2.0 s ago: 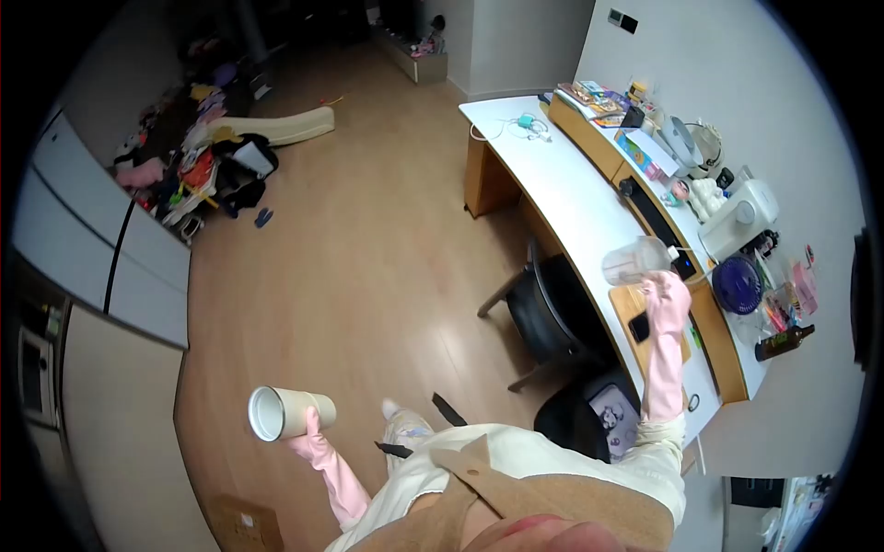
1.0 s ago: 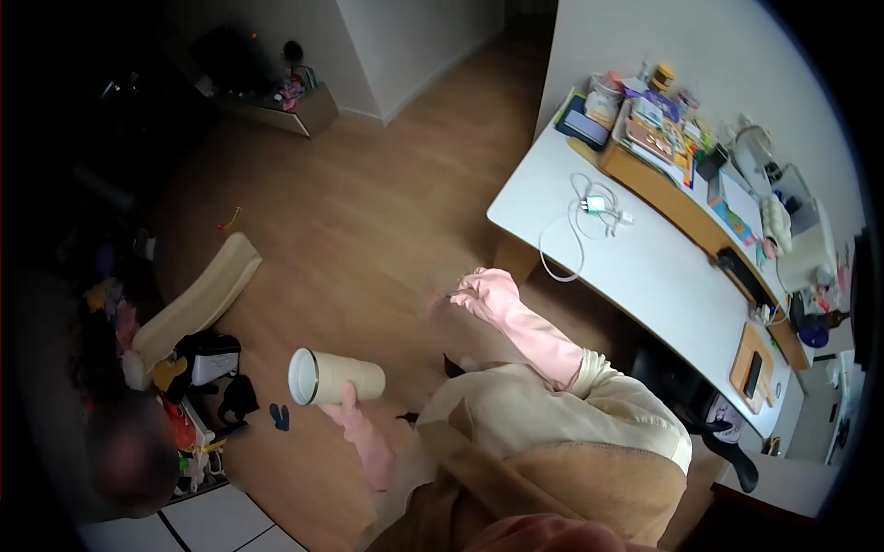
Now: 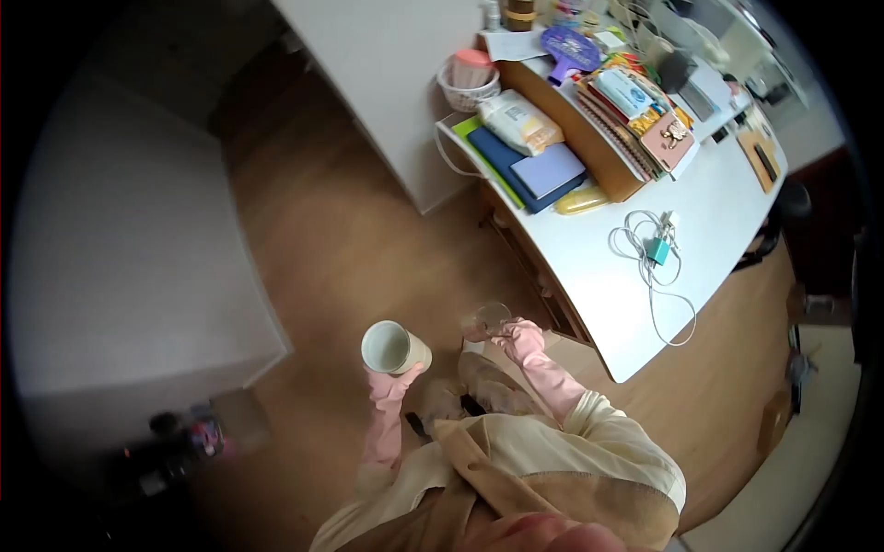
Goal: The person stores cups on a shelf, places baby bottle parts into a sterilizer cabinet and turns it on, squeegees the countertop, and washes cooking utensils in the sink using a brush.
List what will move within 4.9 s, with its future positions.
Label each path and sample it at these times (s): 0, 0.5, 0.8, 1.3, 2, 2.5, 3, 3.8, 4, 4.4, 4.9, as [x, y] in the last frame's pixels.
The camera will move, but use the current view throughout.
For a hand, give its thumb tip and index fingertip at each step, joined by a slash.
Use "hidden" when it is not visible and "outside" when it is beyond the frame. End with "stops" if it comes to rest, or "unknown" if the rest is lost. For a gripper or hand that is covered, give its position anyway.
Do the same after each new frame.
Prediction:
beige tumbler: [395, 351] [470, 254] [495, 249] [525, 242] [529, 247] hidden hidden hidden hidden hidden hidden
clear plastic cup: [486, 322] [500, 283] [527, 278] hidden hidden hidden hidden hidden hidden hidden hidden
left hand: [420, 363]/[394, 334] [469, 254]/[475, 232] [495, 252]/[500, 232] [524, 255]/[526, 232] [524, 260]/[524, 235] [480, 280]/[476, 268] [637, 432]/[676, 415] [782, 433]/[803, 418] [801, 410]/[814, 398] [831, 350]/[839, 342] [837, 246]/[840, 236]
right hand: [496, 332]/[501, 330] [502, 293]/[506, 289] [512, 287]/[518, 282] [532, 268]/[537, 271] [529, 269]/[534, 268] [520, 322]/[521, 330] [609, 519]/[623, 540] [764, 490]/[778, 498] [789, 465]/[798, 469] [833, 393]/[839, 390] [850, 292]/[853, 286]

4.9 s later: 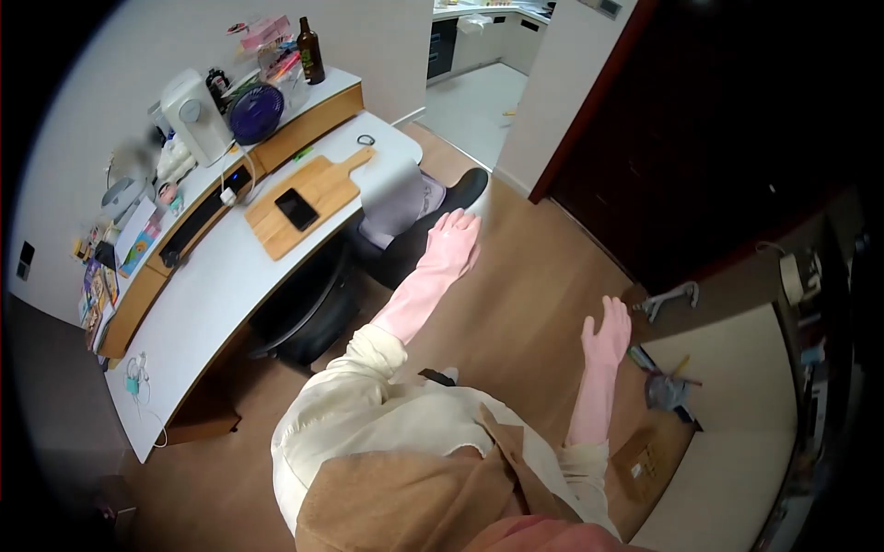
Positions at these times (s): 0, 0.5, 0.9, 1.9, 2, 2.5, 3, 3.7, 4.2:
left hand: [476, 245]/[479, 216] [523, 123]/[518, 106] [466, 78]/[454, 68] [458, 16]/[453, 12] [460, 11]/[451, 5] outside outside outside outside
right hand: [597, 315]/[612, 294] [598, 150]/[602, 138] [508, 69]/[506, 64] [492, 16]/[495, 17] [493, 14]/[496, 15] [498, 2]/[501, 2] outside [511, 4]/[513, 5] outside

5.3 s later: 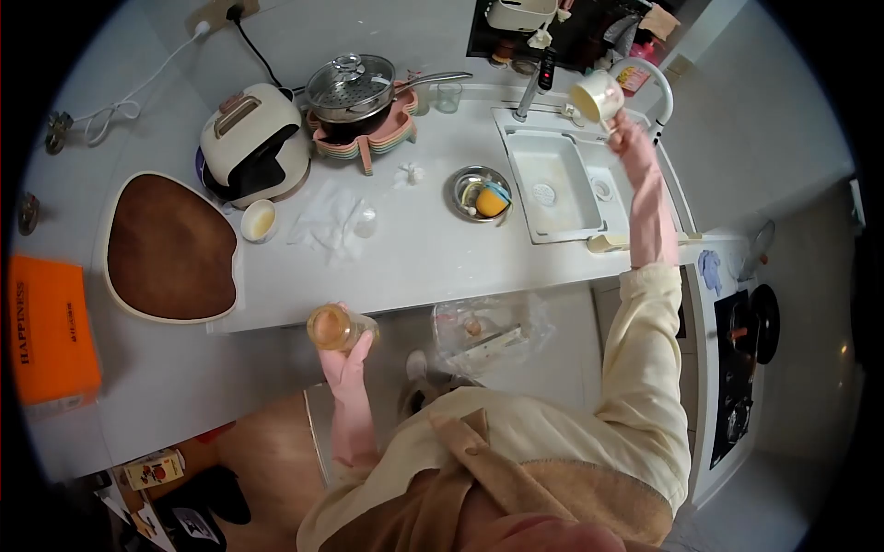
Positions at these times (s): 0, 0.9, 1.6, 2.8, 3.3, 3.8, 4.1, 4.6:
amber baby bottle: [341, 328] [454, 285] [433, 294] [356, 303] [352, 305] [354, 300] [362, 274] [444, 184]
small white mug: [597, 97] [442, 230] [427, 242] [344, 260] [340, 261] [346, 256] [358, 229] [453, 127]
blue bottle handle ring: [497, 192] [497, 192] [497, 192] hidden [479, 185] [481, 169] [494, 142] hidden
bottle nipple with weighted straw: [471, 201] [471, 201] [471, 201] [471, 201] hidden hidden hidden [512, 230]
left hand: [367, 336]/[336, 307] [472, 314]/[461, 264] [449, 314]/[440, 271] [377, 321]/[350, 280] [373, 321]/[346, 281] [378, 315]/[349, 274] [378, 291]/[355, 247] [466, 219]/[453, 148]
right hand: [619, 112]/[610, 123] [464, 261]/[469, 259] [453, 265]/[455, 261] [480, 186]/[472, 181] [487, 182]/[479, 179] [491, 164]/[480, 157] [506, 140]/[497, 132] [544, 201]/[537, 194]

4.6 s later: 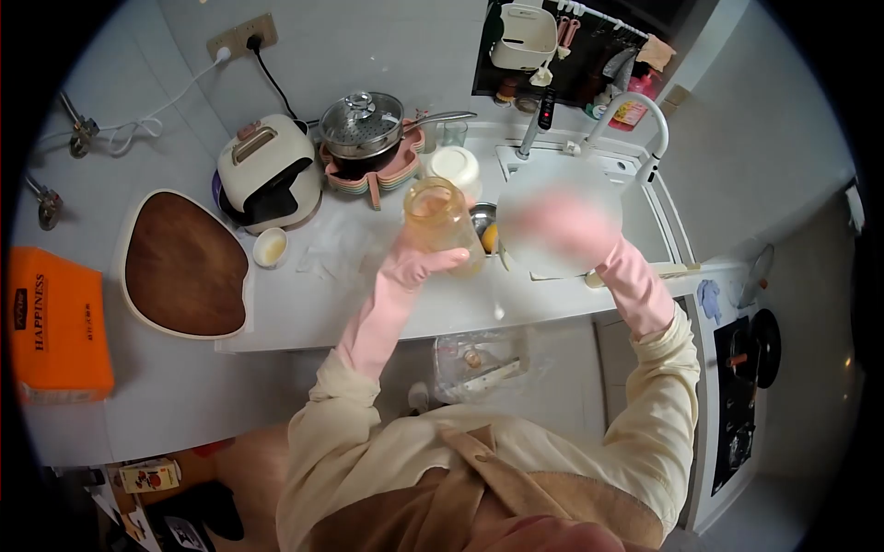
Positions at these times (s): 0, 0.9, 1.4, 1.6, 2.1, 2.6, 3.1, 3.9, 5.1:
amber baby bottle: [443, 225] [439, 266] [392, 326] [316, 441] outside outside hidden hidden hidden
small white mug: [453, 171] [460, 214] [375, 256] [270, 384] outside outside hidden hidden hidden
blue bottle handle ring: hidden hidden hidden [301, 382] outside outside hidden hidden hidden
bottle nipple with weighted straw: [501, 269] [492, 312] [318, 490] [274, 528] outside outside hidden hidden hidden
left hand: [462, 258]/[452, 192] [447, 282]/[463, 234] [419, 358]/[388, 284] [358, 461]/[294, 416] outside outside unknown
right hand: [535, 241]/[528, 234] [499, 255]/[493, 251] [441, 312]/[411, 304] [350, 405]/[311, 426] outside outside unknown

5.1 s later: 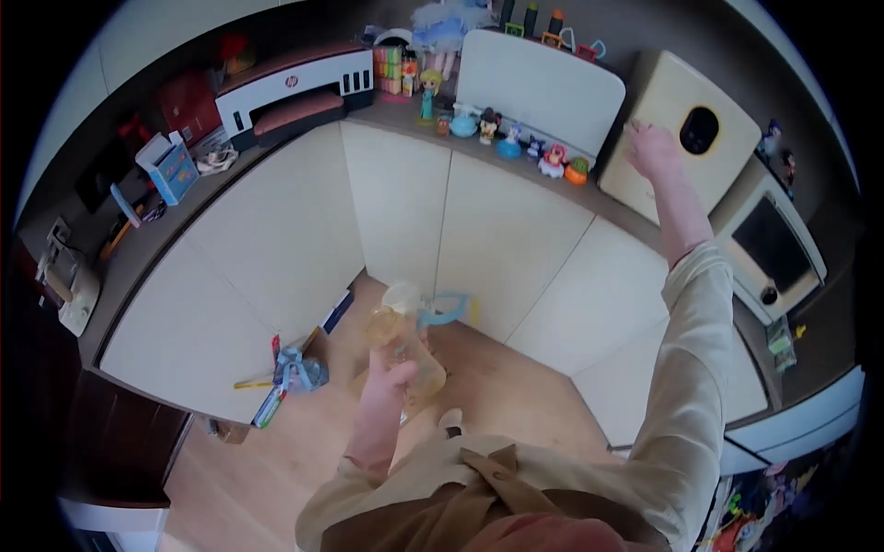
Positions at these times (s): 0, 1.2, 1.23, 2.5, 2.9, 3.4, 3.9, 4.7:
amber baby bottle: [405, 351] [583, 284] [583, 281] [553, 264] [542, 258] [510, 245] [485, 245] [508, 241]
small white mug: [402, 299] hidden hidden [551, 222] [534, 216] [510, 208] [476, 208] [498, 200]
blue bottle handle ring: [445, 308] [619, 263] [619, 263] [580, 233] [578, 233] [537, 215] [503, 210] [529, 208]
bottle nipple with weighted straw: hidden hidden hidden [580, 256] [606, 267] [706, 163] [691, 121] [689, 111]
sterilizer cabinet door: [682, 142] [762, 242] [762, 242] [766, 262] stops
left hand: [412, 366]/[401, 321] [595, 303]/[583, 259] [597, 303]/[584, 259] [570, 286]/[558, 251] [556, 267]/[548, 240] [521, 253]/[509, 229] [494, 251]/[482, 225] [524, 252]/[508, 225]
right hand: [633, 152]/[631, 130] [751, 286]/[763, 269] [748, 289]/[761, 273] [584, 242]/[583, 234] [636, 243]/[631, 237] [729, 143]/[722, 135] [701, 107]/[693, 106] [675, 99]/[677, 102]

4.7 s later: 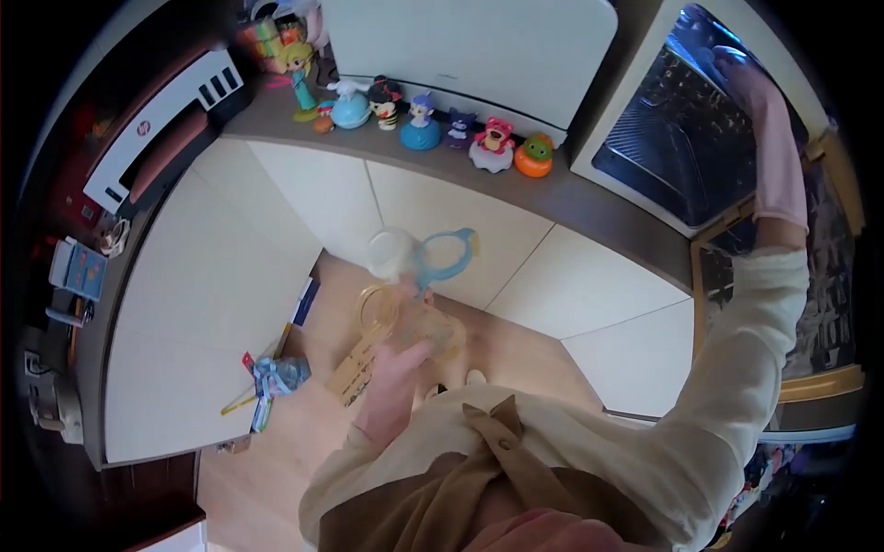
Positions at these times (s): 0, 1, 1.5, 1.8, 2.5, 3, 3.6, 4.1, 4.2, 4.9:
amber baby bottle: [410, 322] [534, 282] [712, 232] [709, 184] [718, 197] [716, 224] [716, 238] [639, 276] [608, 293] [319, 529]
small white mug: [391, 254] [555, 205] [694, 172] [688, 135] [630, 102] [631, 105] [625, 99] [648, 116] stops
blue bottle handle ring: [445, 255] [647, 349] [652, 298] [664, 241] [708, 254] [706, 282] [703, 290] [691, 316] [652, 307] [536, 263]
bottle nipple with weighted straw: [720, 58] [741, 93] [741, 93] [741, 93] [741, 93] [741, 93] [741, 93] [741, 93] [741, 93] hidden
left hand: [434, 342]/[413, 289] [549, 326]/[554, 256] [723, 274]/[713, 212] [732, 220]/[725, 190] [654, 130]/[651, 127] [652, 141]/[647, 121] [635, 128]/[630, 111] [625, 285]/[669, 230] [576, 322]/[606, 263] [317, 525]/[315, 521]
right hand: [701, 38]/[701, 41] [669, 322]/[648, 275] [709, 308]/[669, 265] [719, 238]/[689, 222] [729, 247]/[737, 242] [727, 283]/[734, 269] [724, 294]/[732, 277] [660, 316]/[688, 282] [618, 324]/[648, 273] [537, 218]/[523, 202]

